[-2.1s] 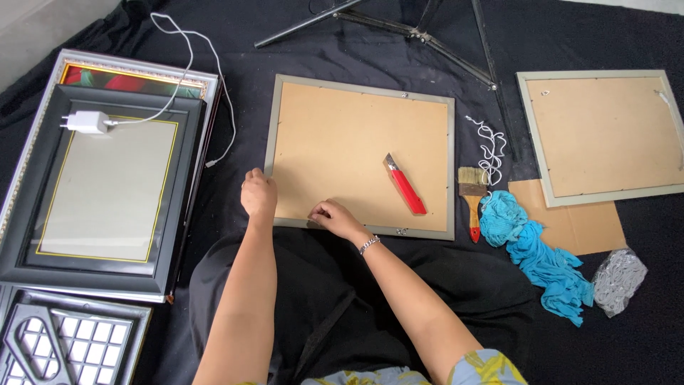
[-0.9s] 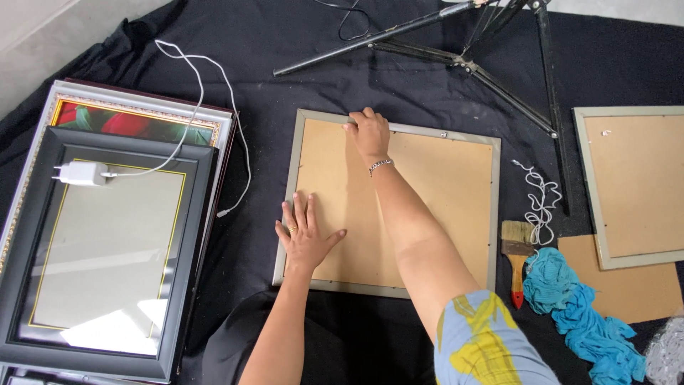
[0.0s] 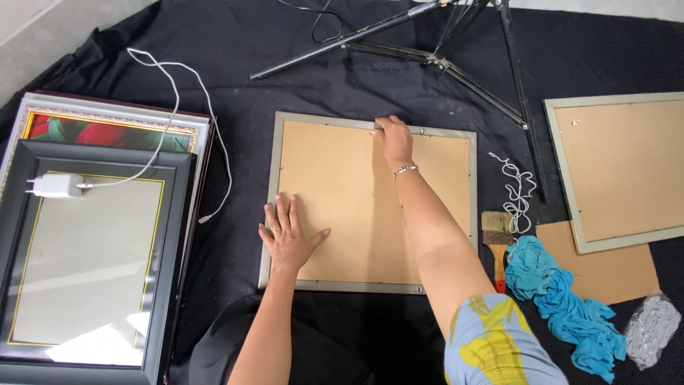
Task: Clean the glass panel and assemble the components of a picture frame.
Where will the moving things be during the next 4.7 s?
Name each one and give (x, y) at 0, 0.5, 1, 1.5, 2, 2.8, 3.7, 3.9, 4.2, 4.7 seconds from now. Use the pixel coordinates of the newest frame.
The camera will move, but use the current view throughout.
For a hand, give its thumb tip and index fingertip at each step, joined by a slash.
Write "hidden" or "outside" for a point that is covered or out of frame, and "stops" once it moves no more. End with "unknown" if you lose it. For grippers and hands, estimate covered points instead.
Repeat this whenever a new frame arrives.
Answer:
red utility knife: (423, 234) (423, 234) (423, 234) (423, 234) (423, 234) (411, 248) (478, 275) (497, 264) (470, 251) (469, 255)
left hand: (328, 233)/(294, 199) (331, 232)/(293, 197) (331, 232)/(294, 197) (331, 231)/(294, 197) (330, 232)/(294, 197) (323, 228)/(296, 200) (396, 298)/(397, 270) (387, 292)/(379, 258) (396, 294)/(381, 255) (395, 291)/(381, 254)
right hand: (371, 132)/(375, 122) (371, 130)/(375, 124) (429, 135)/(431, 125) (426, 133)/(430, 128) (428, 132)/(433, 130) (418, 265)/(420, 242) (484, 260)/(490, 255) (486, 261)/(498, 248) (465, 254)/(471, 245) (467, 259)/(472, 245)

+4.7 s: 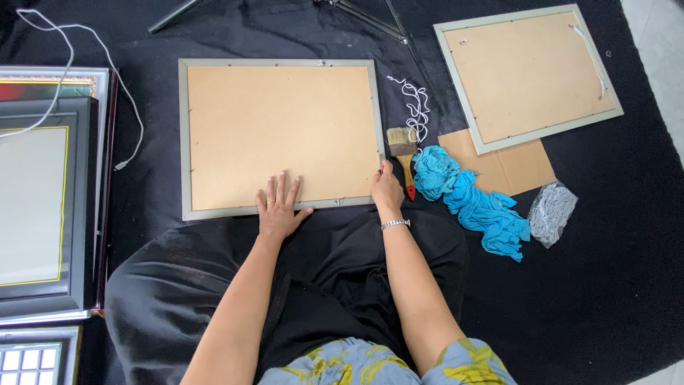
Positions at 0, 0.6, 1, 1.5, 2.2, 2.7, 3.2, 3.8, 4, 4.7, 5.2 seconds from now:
red utility knife: (382, 171) (380, 172) (383, 172) (383, 171) (383, 170) (385, 169) (402, 176) stops
right hand: (378, 174)/(384, 163) (379, 175)/(383, 164) (380, 173)/(385, 164) (381, 172)/(384, 162) (383, 171)/(385, 162) (387, 168)/(387, 161) (396, 157)/(390, 164) (389, 161)/(389, 159) (390, 161)/(391, 159) (375, 152)/(387, 166) (372, 149)/(383, 164)

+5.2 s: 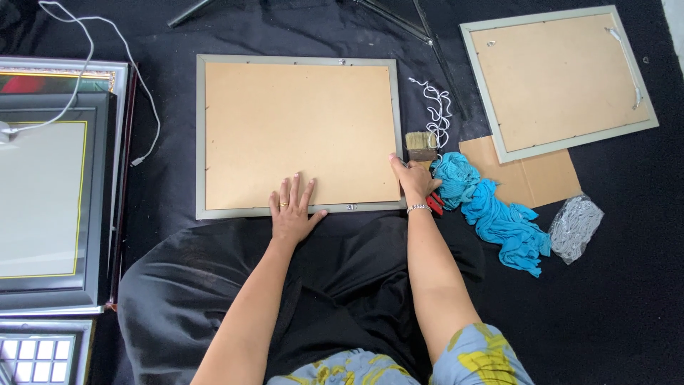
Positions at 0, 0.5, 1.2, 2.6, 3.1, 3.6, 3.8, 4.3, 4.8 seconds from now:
left hand: (328, 211)/(313, 181) (328, 210)/(312, 178) (322, 206)/(320, 180) (314, 206)/(300, 172) (222, 191)/(211, 184) (226, 192)/(214, 183) (224, 191)/(215, 183) (213, 182)/(213, 179) (213, 178)/(215, 179)
right hand: (389, 155)/(400, 170) (391, 152)/(399, 170) (400, 158)/(399, 175) (402, 161)/(398, 164) (393, 165)/(398, 167) (403, 161)/(401, 163) (414, 157)/(409, 158) (410, 161)/(407, 163) (409, 160)/(405, 165)

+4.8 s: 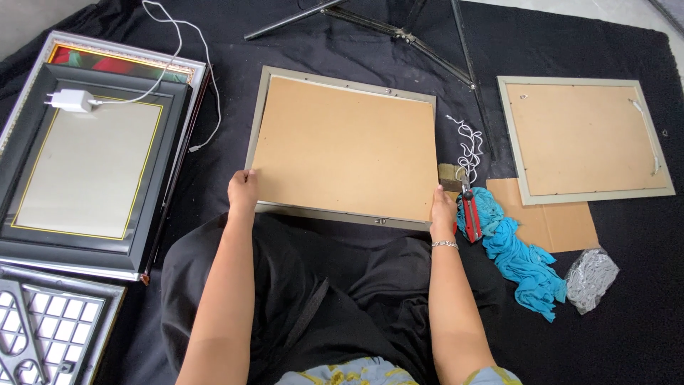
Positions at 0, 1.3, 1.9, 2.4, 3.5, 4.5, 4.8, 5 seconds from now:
brown backing board: (345, 149) (357, 138) (350, 129) (352, 136) (359, 162) (330, 186) (330, 176) (331, 176)
left hand: (252, 171)/(252, 172) (256, 174)/(256, 170) (239, 161)/(246, 165) (241, 159)/(245, 165) (237, 163)/(245, 153) (231, 163)/(240, 154) (223, 164)/(237, 155) (217, 161)/(234, 153)
right hand: (436, 183)/(431, 188) (451, 186)/(445, 194) (450, 184)/(446, 189) (441, 185)/(433, 194) (528, 179)/(492, 178) (434, 220)/(435, 196) (439, 219)/(443, 190) (440, 219)/(443, 189)

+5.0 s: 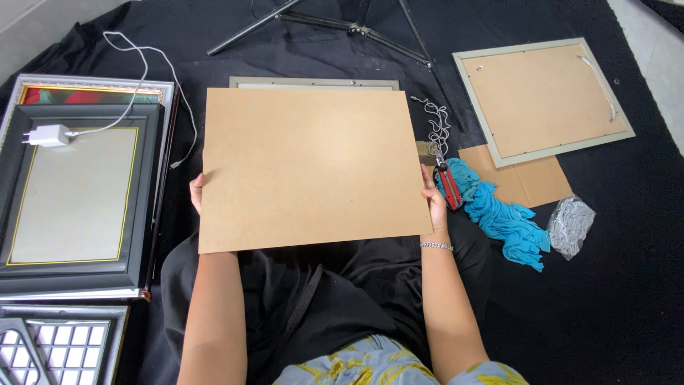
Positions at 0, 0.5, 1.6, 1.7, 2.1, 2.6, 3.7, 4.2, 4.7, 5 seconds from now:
brown backing board: (312, 166) (317, 160) (292, 119) (276, 117) (266, 121) (288, 144) (128, 124) (114, 124) stops
left hand: (203, 166)/(218, 156) (203, 168)/(218, 158) (217, 184)/(214, 162) (209, 186)/(200, 164) (198, 186)/(197, 168) (216, 182)/(217, 166) (125, 199)/(98, 219) (264, 178)/(254, 159) (250, 206)/(230, 184) (249, 204)/(229, 182)
right hand: (421, 192)/(420, 164) (427, 191)/(425, 163) (413, 166)/(384, 162) (375, 167)/(353, 164) (321, 173)/(307, 173) (354, 177)/(335, 180) (380, 183)/(374, 183) (402, 184)/(414, 174) (399, 193)/(415, 172) (398, 191)/(414, 172)

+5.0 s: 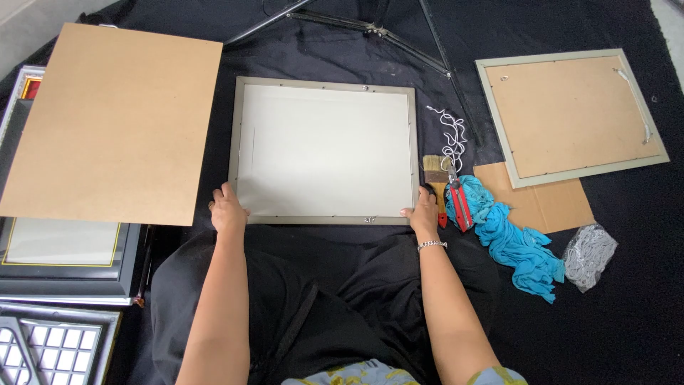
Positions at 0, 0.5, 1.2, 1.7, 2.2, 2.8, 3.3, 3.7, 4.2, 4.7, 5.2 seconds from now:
white paper sheet with mat border: (326, 151) (324, 151) (324, 150) (322, 149) (323, 150) (325, 152) (337, 147) (264, 87) (108, 127) (100, 132) (106, 135)
left hand: (247, 212)/(227, 189) (247, 210)/(228, 191) (247, 208)/(226, 191) (249, 203)/(229, 183) (257, 201)/(236, 183) (250, 191)/(237, 186) (254, 189)/(240, 177) (179, 181)/(151, 180) (148, 215)/(132, 228) (146, 215)/(99, 240) (255, 202)/(223, 181)
right hand: (403, 209)/(422, 189) (402, 208)/(420, 187) (402, 203)/(421, 188) (399, 202)/(417, 188) (397, 194)/(411, 188) (402, 200)/(409, 193) (413, 194)/(419, 184) (377, 145)/(389, 131) (343, 175)/(345, 165) (423, 202)/(420, 199) (423, 196)/(425, 201)

